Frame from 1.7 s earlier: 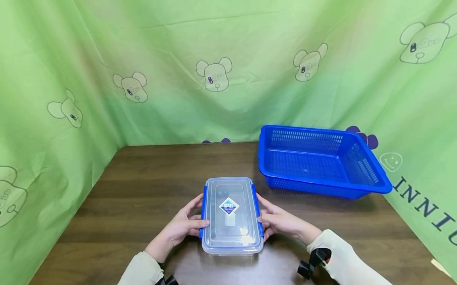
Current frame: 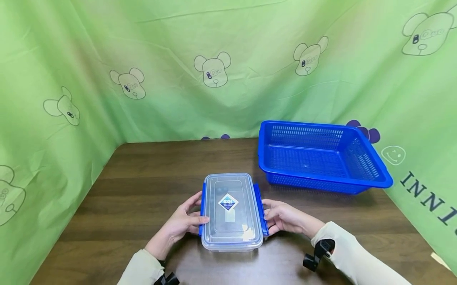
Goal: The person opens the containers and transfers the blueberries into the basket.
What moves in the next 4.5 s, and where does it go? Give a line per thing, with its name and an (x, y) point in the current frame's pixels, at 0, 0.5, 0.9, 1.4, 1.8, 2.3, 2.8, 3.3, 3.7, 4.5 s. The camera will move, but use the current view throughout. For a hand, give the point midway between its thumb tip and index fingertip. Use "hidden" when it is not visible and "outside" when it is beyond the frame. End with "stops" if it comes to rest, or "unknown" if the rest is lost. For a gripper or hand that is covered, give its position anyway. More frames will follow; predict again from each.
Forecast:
left hand: (219, 205) (218, 205) (216, 203) (216, 203) (218, 200) (215, 207) (214, 210) (209, 210) (214, 214) (211, 210)

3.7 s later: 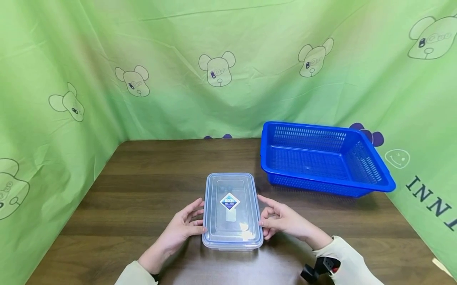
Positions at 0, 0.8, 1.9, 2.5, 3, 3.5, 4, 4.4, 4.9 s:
clear plastic lid with diamond label: (232, 209) (230, 203) (160, 211) (139, 226) (140, 233) stops
left hand: (216, 214) (213, 210) (141, 219) (119, 234) (120, 240) (123, 242) (133, 222) (162, 203) (204, 208)
right hand: (270, 210) (268, 205) (198, 212) (173, 231) (171, 240) (169, 242) (174, 230) (200, 208) (235, 191)

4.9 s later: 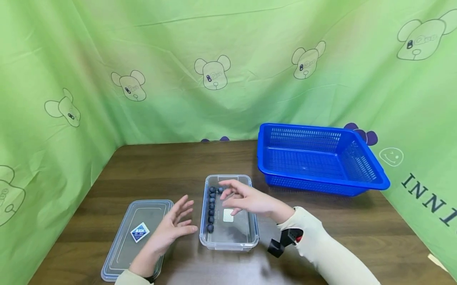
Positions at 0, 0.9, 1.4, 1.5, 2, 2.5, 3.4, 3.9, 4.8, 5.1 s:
blueberry: (228, 190) (228, 190) hidden hidden hidden hidden hidden (227, 192) (239, 177) (249, 168)
left hand: (203, 211) (214, 219) stops
right hand: (233, 193) (241, 185) (238, 186) (238, 187) (236, 194) (236, 201) (236, 197) (236, 195) (250, 178) (261, 169)

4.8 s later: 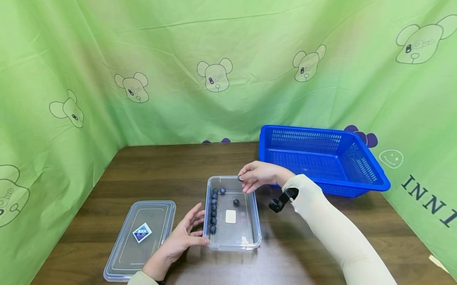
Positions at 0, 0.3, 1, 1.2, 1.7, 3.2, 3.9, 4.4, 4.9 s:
blueberry: (241, 178) (251, 169) (280, 154) (283, 152) (292, 144) (289, 168) stops
right hand: (252, 179) (262, 170) (292, 155) (296, 153) (303, 145) (308, 163) (293, 146) (270, 144) (250, 171)

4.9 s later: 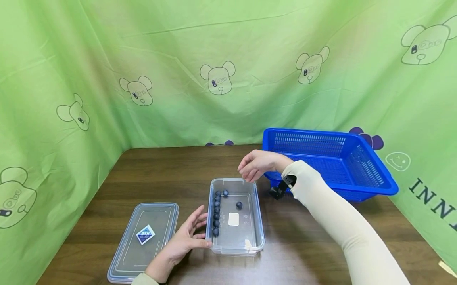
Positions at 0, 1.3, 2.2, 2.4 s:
blueberry: (239, 205) (239, 205) (235, 196) (235, 188)
right hand: (252, 173) (251, 206) (247, 196) (248, 189)

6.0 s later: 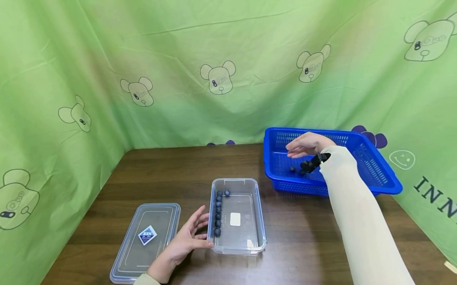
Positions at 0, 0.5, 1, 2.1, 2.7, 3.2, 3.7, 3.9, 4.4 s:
blueberry: (227, 193) (227, 193) (227, 193) (227, 193) (226, 198) (225, 200) (224, 198) (224, 194) (233, 174)
right hand: (299, 149) (274, 149) (256, 165) (240, 194) (237, 202) (235, 205) (235, 200) (235, 196) (243, 175)

